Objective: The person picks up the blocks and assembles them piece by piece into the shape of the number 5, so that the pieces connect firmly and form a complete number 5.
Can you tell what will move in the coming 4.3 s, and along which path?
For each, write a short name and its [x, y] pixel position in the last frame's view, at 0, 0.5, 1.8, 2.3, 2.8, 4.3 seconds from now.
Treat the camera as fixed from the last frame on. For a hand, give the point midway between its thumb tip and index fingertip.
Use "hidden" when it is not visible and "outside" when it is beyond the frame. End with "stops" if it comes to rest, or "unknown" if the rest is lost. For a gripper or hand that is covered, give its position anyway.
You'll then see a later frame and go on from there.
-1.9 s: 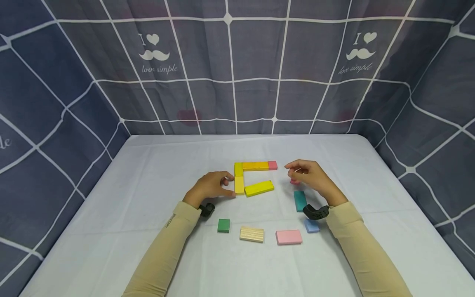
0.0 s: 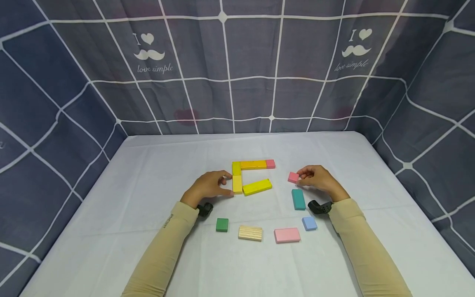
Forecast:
small pink square block: [293, 177] [293, 177] [281, 180] [278, 183] stops
right hand: [297, 180] [297, 179] [284, 182] [282, 185] [280, 186] [289, 181]

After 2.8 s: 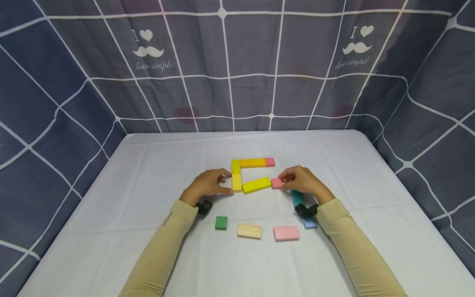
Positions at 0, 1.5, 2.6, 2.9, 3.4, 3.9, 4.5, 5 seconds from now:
teal rectangular block: [298, 198] [298, 198] [298, 198] [298, 197] [294, 197] [289, 199] [284, 199] [281, 199]
right hand: [280, 185] [289, 179] [301, 198] [301, 199] [297, 198] [292, 201] [286, 201] [283, 201]

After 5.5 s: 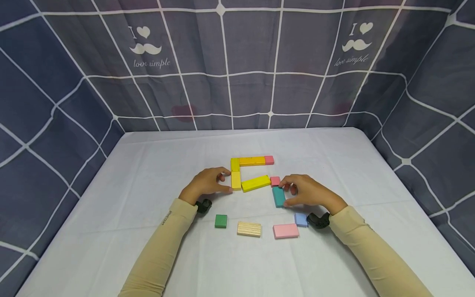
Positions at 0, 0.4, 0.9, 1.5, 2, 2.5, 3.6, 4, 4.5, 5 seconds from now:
light pink rectangular block: [286, 231] [286, 231] [286, 231] [286, 231] [286, 231] [286, 231] [285, 230] [282, 226] [278, 220] [276, 216]
right hand: [281, 198] [281, 198] [280, 197] [282, 197] [283, 206] [282, 220] [287, 234] [283, 231] [279, 224] [278, 218]

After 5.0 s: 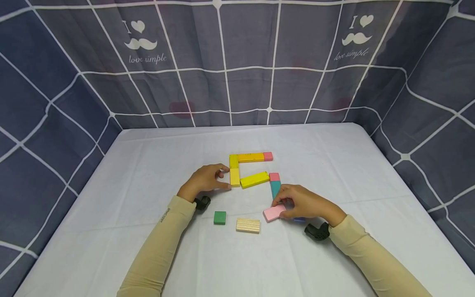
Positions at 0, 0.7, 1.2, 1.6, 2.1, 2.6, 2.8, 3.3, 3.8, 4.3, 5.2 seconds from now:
left hand: [228, 180] [228, 180] [228, 181] [227, 181] [222, 182] [219, 196] [218, 205] [216, 220] stops
right hand: [277, 215] [276, 212] [276, 212] [275, 212] [273, 207] [268, 212] [265, 216] [259, 226] [256, 230] [259, 227] [260, 223]

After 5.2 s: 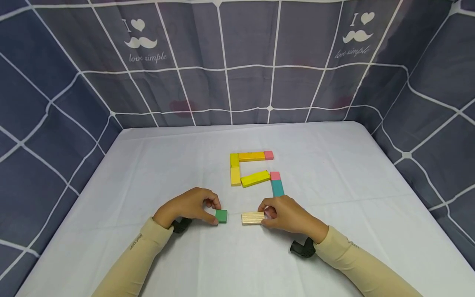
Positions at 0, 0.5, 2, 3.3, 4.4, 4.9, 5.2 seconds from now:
green square block: [221, 216] [225, 215] [231, 215] [233, 216] stops
light blue square block: [300, 216] [300, 216] [300, 216] [297, 215] [296, 214] [295, 208] [289, 203]
left hand: [214, 221] [219, 219] [224, 220] stops
right hand: [261, 222] [261, 221] [291, 204] [299, 216] [300, 215] [299, 210] [294, 205]

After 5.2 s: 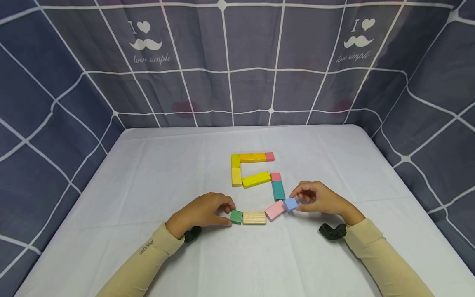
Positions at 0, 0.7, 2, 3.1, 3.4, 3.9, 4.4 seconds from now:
light blue square block: [290, 204] [274, 198] [248, 199] stops
right hand: [294, 206] [278, 202] [250, 201] [259, 198] [268, 196] [280, 202] [283, 208]

